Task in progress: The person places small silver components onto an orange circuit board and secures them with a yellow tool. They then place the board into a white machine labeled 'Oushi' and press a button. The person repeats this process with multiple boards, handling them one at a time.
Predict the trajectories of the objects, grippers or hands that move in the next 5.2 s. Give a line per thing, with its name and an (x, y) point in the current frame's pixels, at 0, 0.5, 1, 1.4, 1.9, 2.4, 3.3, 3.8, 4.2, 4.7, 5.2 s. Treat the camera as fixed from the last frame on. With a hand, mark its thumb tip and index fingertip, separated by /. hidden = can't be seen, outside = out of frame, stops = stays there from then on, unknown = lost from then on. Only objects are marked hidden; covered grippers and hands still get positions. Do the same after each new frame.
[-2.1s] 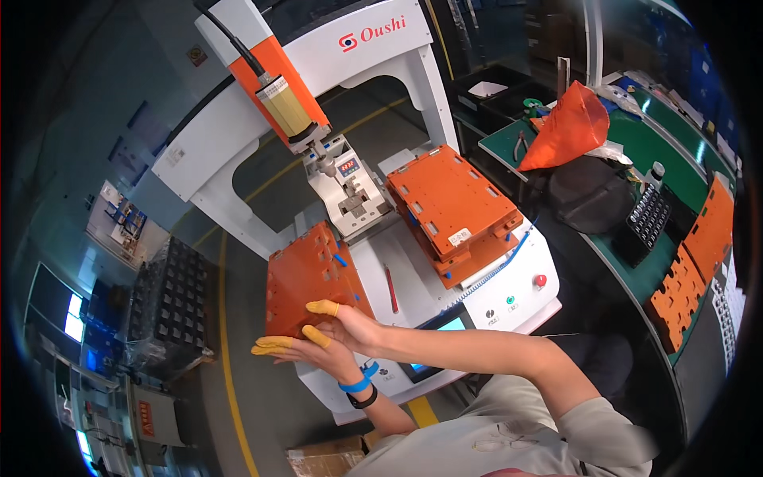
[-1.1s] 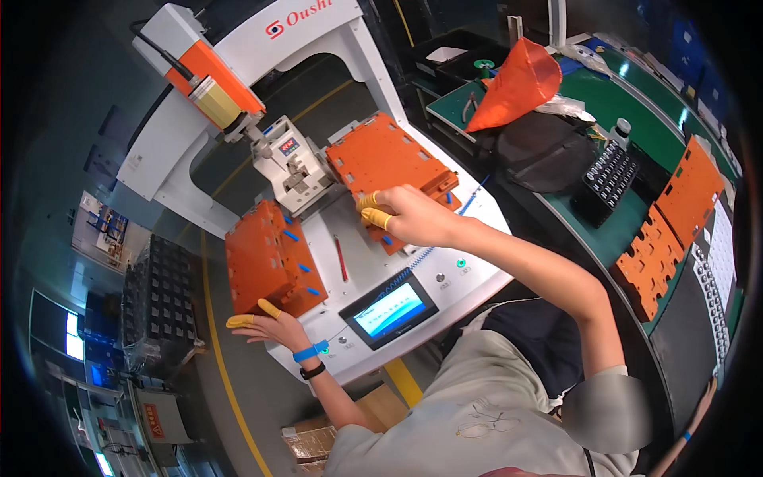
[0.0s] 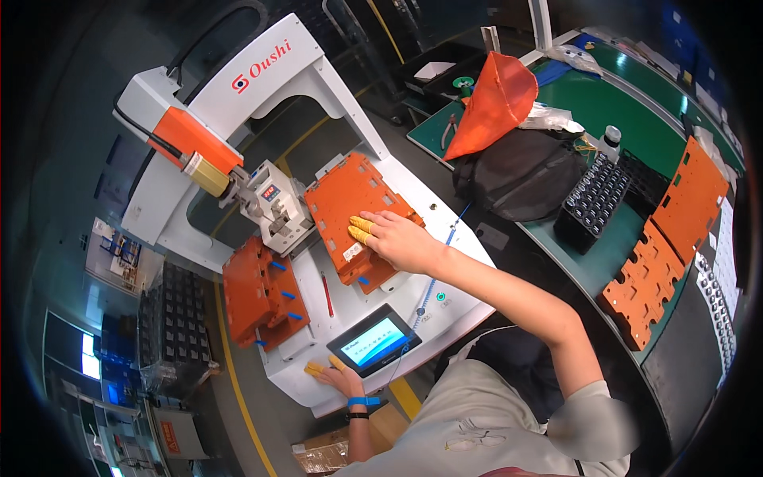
closed orange fixture with white labels: (356, 212) (354, 222) (360, 237) (479, 163) (622, 390) outside (567, 463) (546, 461) (583, 457) stops
left hand: (333, 358)/(313, 364) (357, 313)/(360, 288) (307, 290)/(317, 263) (456, 324)/(478, 282) (546, 416)/(561, 410) (534, 430)/(550, 420) (565, 408)/(563, 413) (571, 410)/(566, 419) (595, 416)/(602, 416) (655, 362)/(649, 352) (649, 361)/(647, 356)
right hand: (378, 249)/(361, 227) (363, 260)/(356, 251) (386, 296)/(391, 278) (515, 386)/(526, 350) (582, 442)/(591, 422) outside (550, 467)/(549, 466) (533, 465)/(533, 466) (620, 439)/(623, 437) (694, 233)/(701, 219) (669, 223)/(681, 212)

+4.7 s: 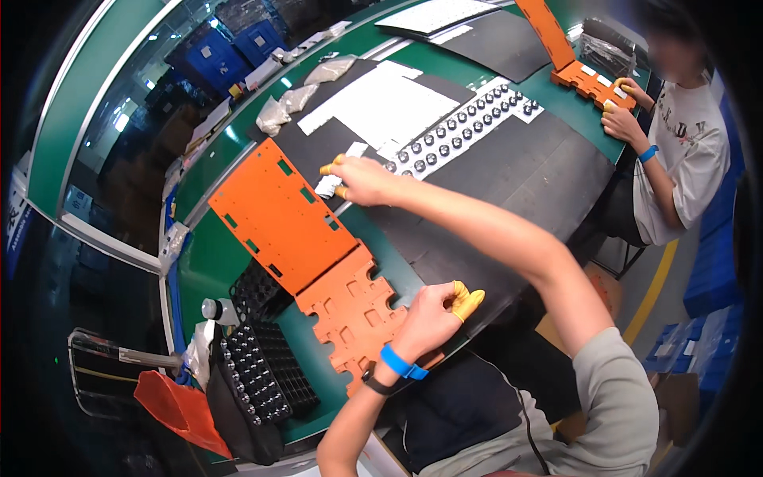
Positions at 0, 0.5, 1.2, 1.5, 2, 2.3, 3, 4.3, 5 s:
stack of small white circuit boards: (329, 185) hidden hidden hidden hidden hidden (362, 175) (405, 285) (397, 281)
left hand: (474, 299)/(459, 307) (472, 301)/(467, 297) (474, 302)/(466, 300) (481, 302)/(481, 292) (480, 306)/(473, 294) (481, 303)/(474, 295) (370, 244)/(421, 235) (381, 251)/(405, 251) (367, 246)/(392, 245)
right hand: (336, 192)/(324, 174) (329, 214)/(323, 188) (336, 228)/(322, 208) (351, 209)/(341, 201) (330, 214)/(325, 210) (324, 201)/(325, 196) (348, 186)/(356, 168) (367, 148)/(369, 144) (374, 163)/(376, 159)

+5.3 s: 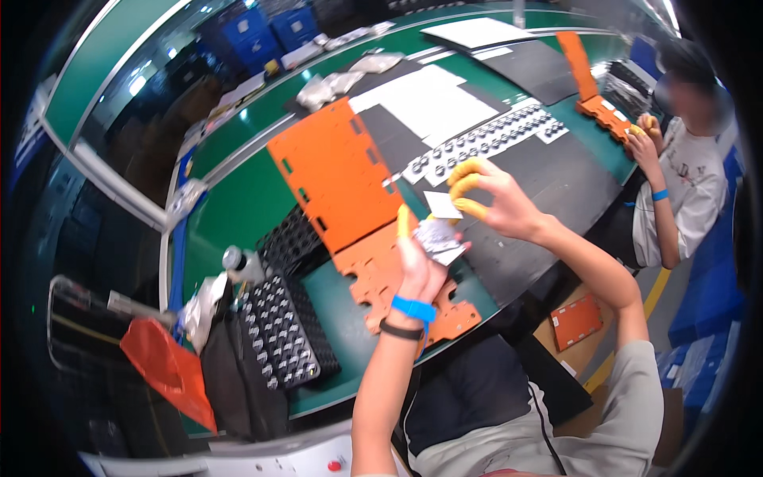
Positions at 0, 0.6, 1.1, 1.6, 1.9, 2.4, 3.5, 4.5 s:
stack of small white circuit boards: (439, 241) (445, 227) (435, 236) (435, 233) (440, 242) (418, 333) (419, 352) (426, 368)
small white circuit board: (442, 205) hidden hidden hidden hidden (454, 314) (455, 341) (463, 359)
small black lens: hidden hidden hidden hidden (317, 401) (475, 302) (467, 338) (471, 356)
left hand: (407, 206)/(447, 207) (415, 194)/(446, 195) (411, 198)/(430, 200) (412, 198)/(435, 191) (421, 202)/(444, 195) (450, 333)/(435, 277) (452, 348)/(451, 308) (457, 370)/(454, 327)
right hand: (458, 204)/(460, 195) (446, 199)/(442, 186) (283, 388)/(292, 370) (287, 385)/(284, 375) (330, 412)/(336, 390) (483, 317)/(480, 287) (480, 345)/(468, 329) (481, 367)/(471, 348)

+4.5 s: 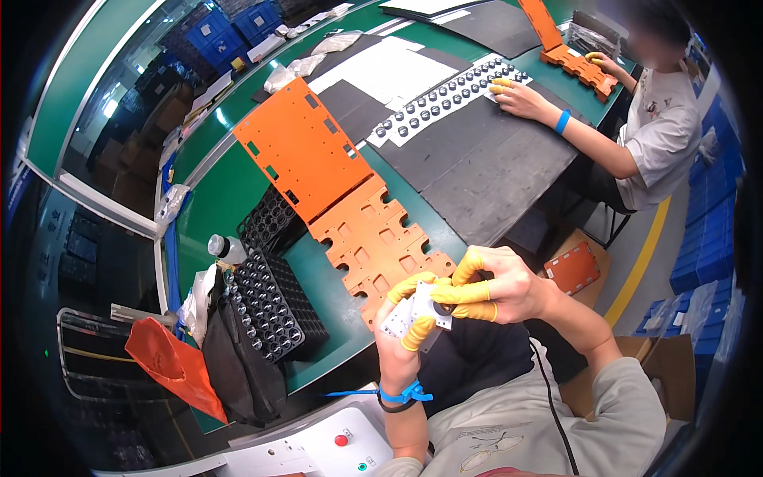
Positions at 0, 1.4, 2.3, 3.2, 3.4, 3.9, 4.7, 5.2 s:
stack of small white circuit boards: (399, 321) (386, 307) (375, 358) (376, 355) (389, 358) (376, 355) (394, 352) (401, 338)
small white circuit board: (432, 305) (382, 202) stops
small white circuit board: hidden hidden hidden (377, 329) (381, 332) (386, 331) (406, 333) (411, 319)
small black lens: (444, 304) (392, 198) hidden hidden hidden hidden hidden hidden
small black lens: hidden hidden hidden (389, 323) (387, 323) (397, 332) (414, 328) (421, 318)
left hand: (429, 318)/(425, 278) (357, 289)/(375, 274) (335, 332)/(348, 309) (371, 347)/(369, 296) (368, 346)/(377, 297) (406, 346)/(374, 306) (430, 350)/(396, 307) (437, 336)/(402, 293)
right hand: (458, 316)/(439, 294) (386, 191)/(404, 177) (266, 343)/(270, 332) (408, 328)/(384, 310) (407, 329)/(383, 311) (413, 338)/(398, 318) (428, 338)/(419, 316) (435, 328)/(428, 303)

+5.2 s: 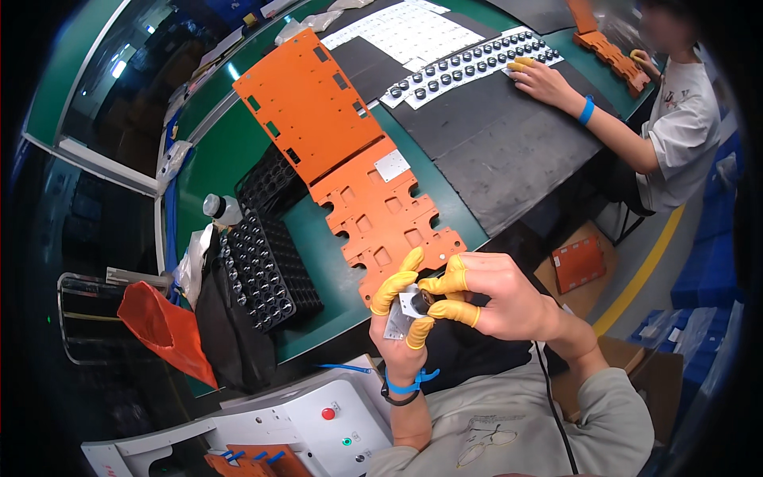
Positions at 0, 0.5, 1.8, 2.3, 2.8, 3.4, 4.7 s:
stack of small white circuit boards: (398, 322) (404, 302) (391, 270) (385, 277) (379, 298) (380, 323) (378, 290)
small white circuit board: (411, 302) (426, 283) (412, 192) stops
small black lens: (422, 302) (436, 277) hidden hidden hidden hidden hidden
left hand: (437, 325)/(404, 272) (455, 300)/(419, 256) (380, 239)/(386, 220) (359, 248)/(379, 232) (348, 285)/(364, 262) (339, 301)/(357, 280) (346, 267)/(368, 246)
right hand: (436, 315)/(431, 287) (451, 293)/(440, 265) (420, 188)/(441, 200) (436, 188)/(442, 199) (425, 189)/(447, 188) (254, 304)/(261, 285) (399, 281)/(389, 260)

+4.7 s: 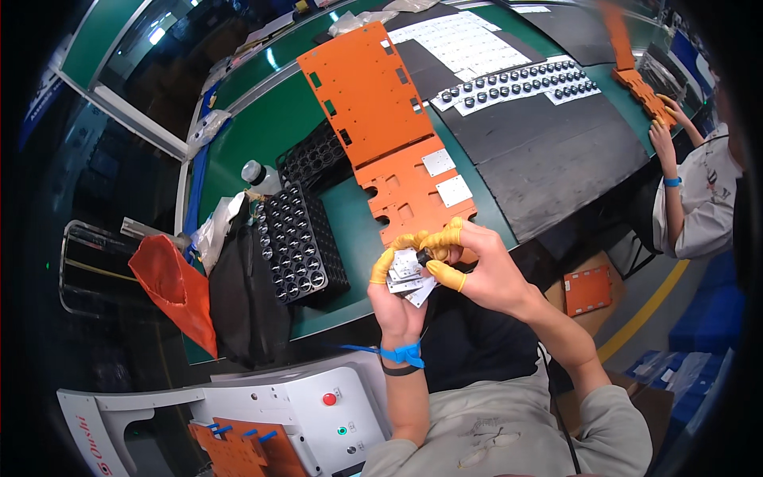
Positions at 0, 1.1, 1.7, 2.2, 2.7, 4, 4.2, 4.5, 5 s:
stack of small white circuit boards: (409, 278) (423, 242) (433, 241) (444, 252) (437, 253) (452, 289) (448, 294) (439, 292) (387, 292)
small black lens: (424, 256) (411, 203) (420, 193) (435, 180) (431, 177) (429, 197) (418, 229) (423, 248) (430, 259)
left hand: (382, 251)/(406, 234) (403, 219)/(418, 199) (418, 226)/(433, 203) (427, 221)/(442, 206) (425, 231)/(434, 213) (431, 260)/(464, 267) (430, 264)/(459, 269) (418, 263)/(442, 256) (402, 288)/(392, 244)
right hand: (436, 269)/(429, 247) (421, 216)/(420, 199) (431, 206)/(428, 189) (454, 203)/(447, 178) (442, 195)/(438, 174) (434, 229)/(438, 192) (426, 243)/(428, 212) (430, 254)/(433, 227) (439, 273)/(437, 240)

